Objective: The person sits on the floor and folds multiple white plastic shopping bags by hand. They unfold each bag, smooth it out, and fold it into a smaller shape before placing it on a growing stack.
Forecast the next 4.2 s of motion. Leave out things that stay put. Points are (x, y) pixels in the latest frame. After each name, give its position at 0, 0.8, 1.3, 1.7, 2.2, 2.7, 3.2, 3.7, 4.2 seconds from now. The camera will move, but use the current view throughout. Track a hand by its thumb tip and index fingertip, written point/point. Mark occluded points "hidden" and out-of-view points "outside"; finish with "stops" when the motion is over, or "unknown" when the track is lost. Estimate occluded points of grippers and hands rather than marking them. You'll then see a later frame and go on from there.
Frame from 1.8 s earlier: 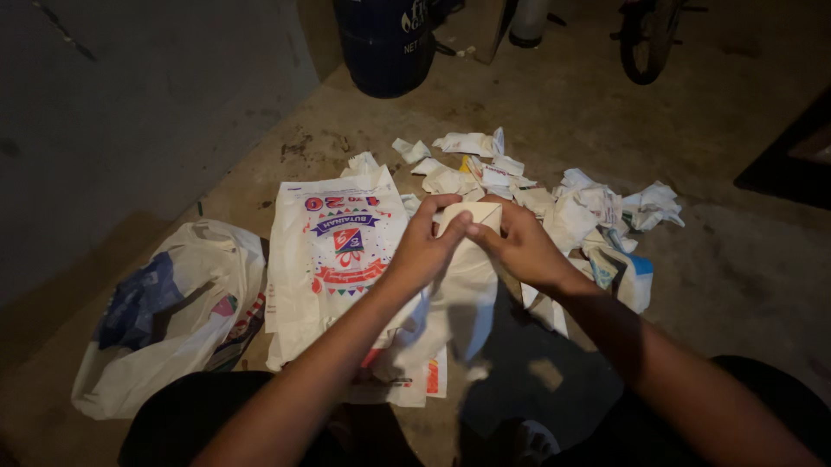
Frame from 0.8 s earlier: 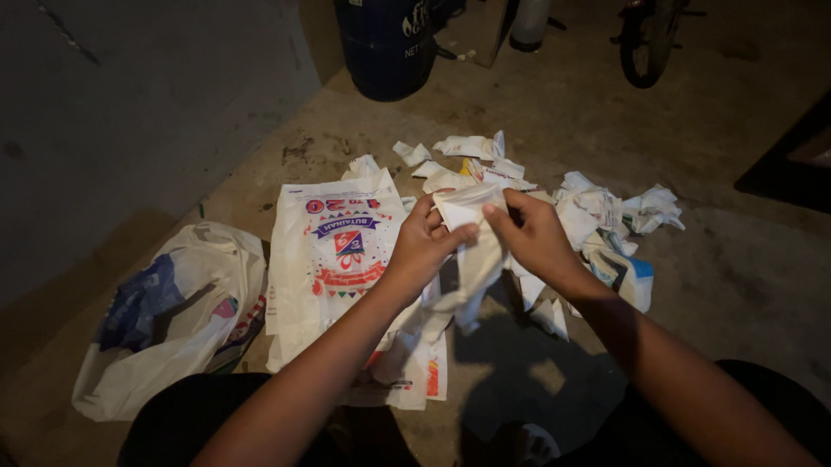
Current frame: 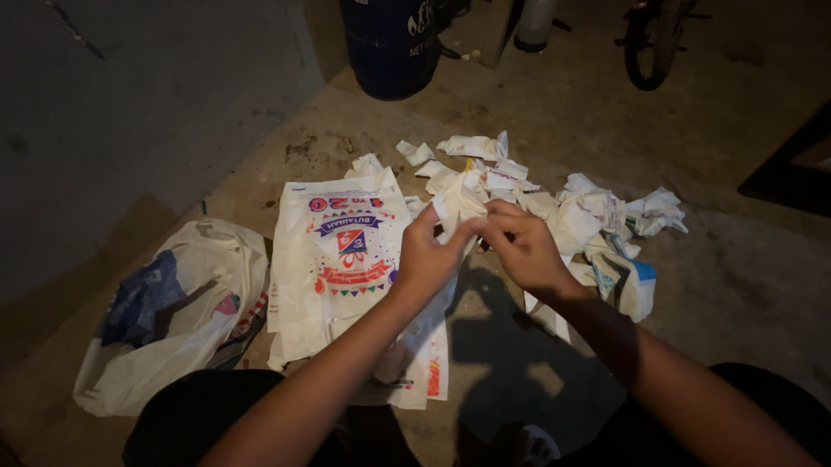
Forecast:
white plastic bag with small black print: (458, 210) (453, 279) (445, 218) (471, 247) (471, 249) (479, 205) (444, 216) (473, 209) (355, 207)
left hand: (478, 222)/(466, 204) (432, 197)/(442, 200) (387, 177)/(391, 198) (382, 173)/(383, 195) (385, 170)/(386, 190) (362, 150)/(374, 173) (315, 147)/(346, 143) (406, 199)/(400, 181) (290, 202)/(280, 201)
right hand: (478, 227)/(475, 237) (484, 231)/(471, 196) (528, 186)/(517, 186) (548, 192)/(500, 193) (530, 185)/(514, 188) (612, 176)/(547, 166) (519, 195)/(518, 190) (550, 161)/(554, 158) (449, 201)/(461, 174)

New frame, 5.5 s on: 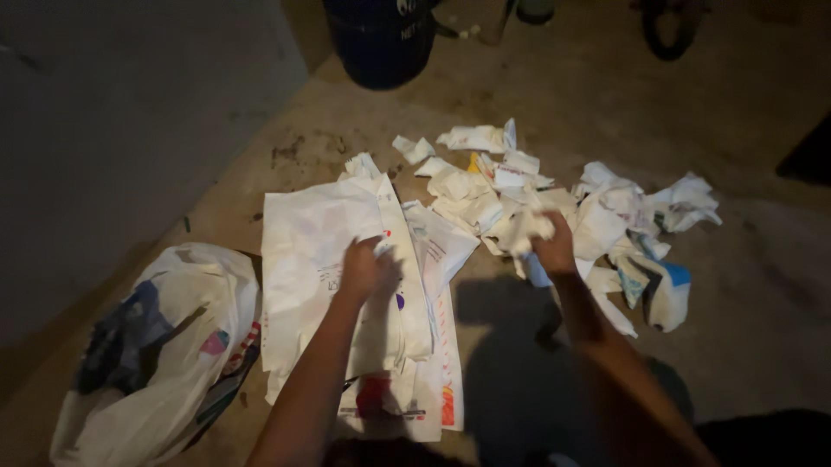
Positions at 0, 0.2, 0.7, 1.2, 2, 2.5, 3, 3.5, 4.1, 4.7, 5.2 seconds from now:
white plastic bag with green and red print: (530, 226) (490, 173) (470, 212) (471, 212) (463, 218) (468, 212) (490, 236) (487, 289) (506, 290) (508, 295) (502, 279)
left hand: (388, 253)/(382, 237) (436, 221)/(429, 200) (470, 242)/(456, 173) (477, 244)/(464, 213) (428, 245)/(462, 203) (430, 248)/(438, 196) (443, 267)/(465, 223) (469, 246)/(463, 236) (483, 248)/(464, 205) (463, 255)/(451, 231) (443, 213)/(451, 220)
right hand: (532, 230)/(537, 213) (500, 194)/(509, 147) (489, 239)/(487, 185) (501, 217)/(490, 182) (498, 223)/(481, 196) (532, 210)/(498, 199) (553, 181)/(527, 189) (502, 240)/(482, 222) (503, 233)/(495, 210) (506, 257)/(494, 229) (506, 222)/(494, 231)

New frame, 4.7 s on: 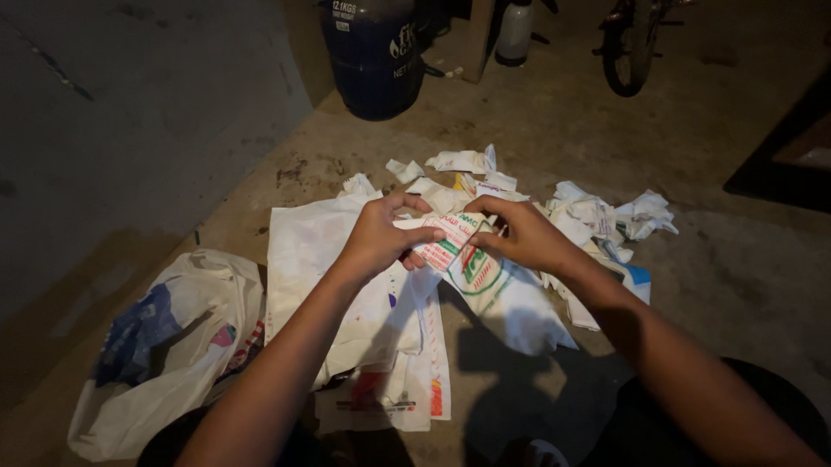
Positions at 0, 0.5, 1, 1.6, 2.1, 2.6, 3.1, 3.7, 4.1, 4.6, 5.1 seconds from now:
white plastic bag with green and red print: (478, 269) (473, 257) (447, 253) (463, 253) (451, 234) (468, 234) (451, 221) (449, 245) (448, 235) (458, 222) (469, 234)
left hand: (438, 234)/(428, 216) (421, 200)/(429, 208) (444, 220)/(442, 219) (443, 212)/(444, 203) (422, 205)/(434, 206) (454, 219)/(440, 185) (430, 205)/(444, 205) (429, 200)/(425, 186) (427, 205)/(412, 186) (467, 221)/(451, 196) (411, 192)/(423, 206)
right hand: (476, 237)/(465, 214) (474, 207)/(466, 217) (480, 206)/(478, 208) (467, 221)/(461, 206) (467, 224)/(462, 204) (470, 214)/(461, 205) (475, 205)/(480, 177) (474, 214)/(470, 209) (477, 213)/(468, 206) (472, 215)/(482, 214) (532, 174)/(545, 164)

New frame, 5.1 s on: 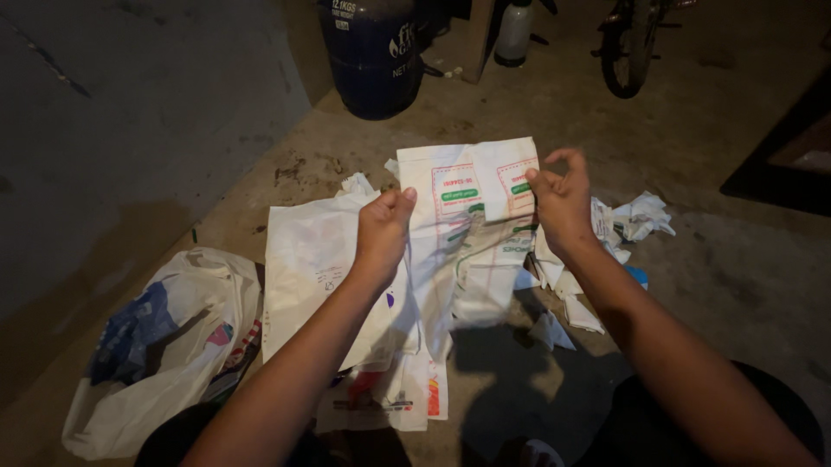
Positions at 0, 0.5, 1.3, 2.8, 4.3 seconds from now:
white plastic bag with green and red print: (467, 233) (440, 233) (437, 276) (431, 264) (328, 248)
left hand: (410, 191)/(422, 205) (418, 193)/(439, 182) (409, 202)/(438, 187) (390, 203)/(388, 198) (259, 217)/(249, 217)
right hand: (530, 174)/(543, 164) (477, 207)/(475, 177) (471, 220)/(453, 226) (470, 260)/(463, 237) (534, 234)/(525, 219)

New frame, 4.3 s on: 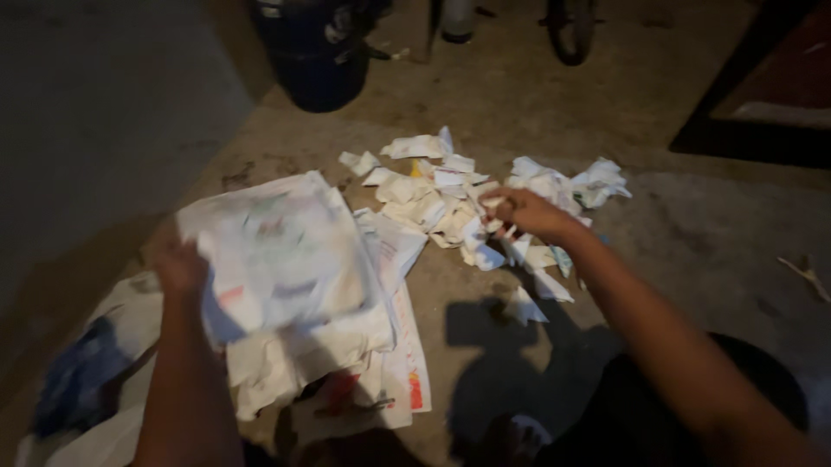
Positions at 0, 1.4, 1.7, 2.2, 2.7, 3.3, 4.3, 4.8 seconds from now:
white plastic bag with green and red print: (279, 257) (265, 278) stops
crumpled plain white plastic bag: hidden (464, 236) (425, 190) (397, 197) (392, 207) (407, 203) (388, 189) (388, 193)
left hand: (196, 234)/(186, 235) (333, 287)/(314, 273) (369, 229)/(354, 204) (376, 210)/(358, 188) (375, 213)/(365, 210) (374, 201)/(380, 208) (330, 201)/(340, 197) (270, 192)/(284, 183)
right hand: (491, 214)/(481, 200) (468, 260)/(467, 244) (431, 204)/(433, 178) (415, 210)/(416, 165) (398, 225)/(406, 177) (440, 185)/(421, 164) (452, 195)/(434, 176) (489, 178)/(468, 167)

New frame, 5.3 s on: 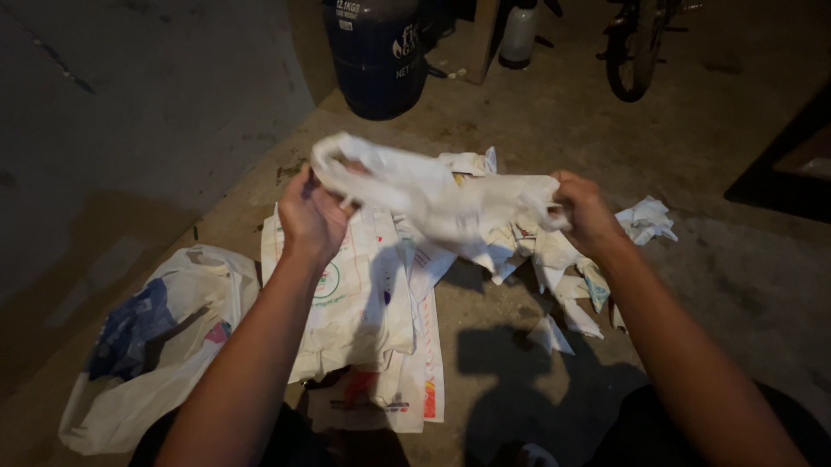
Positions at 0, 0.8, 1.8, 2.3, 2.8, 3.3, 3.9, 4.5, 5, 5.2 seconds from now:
crumpled plain white plastic bag: (439, 198) (460, 300) (525, 365) (422, 239) (440, 252) (495, 297) (473, 277) (459, 235) (464, 233) (468, 235)
left hand: (303, 167)/(339, 157) (444, 236)/(472, 213) (480, 281)/(510, 326) (380, 201)/(381, 183) (421, 220)/(396, 188) (469, 254)/(475, 212) (459, 239)/(433, 190) (472, 240)/(438, 185) (454, 237)/(443, 181) (456, 243)/(451, 186)
right hand: (555, 198)/(546, 189) (516, 259)/(516, 254) (511, 289)/(521, 298) (501, 281)/(498, 285) (473, 246)/(472, 205) (504, 221)/(500, 179) (499, 240)/(459, 218) (496, 254)/(476, 249) (503, 239)/(472, 219) (503, 236)/(475, 214)

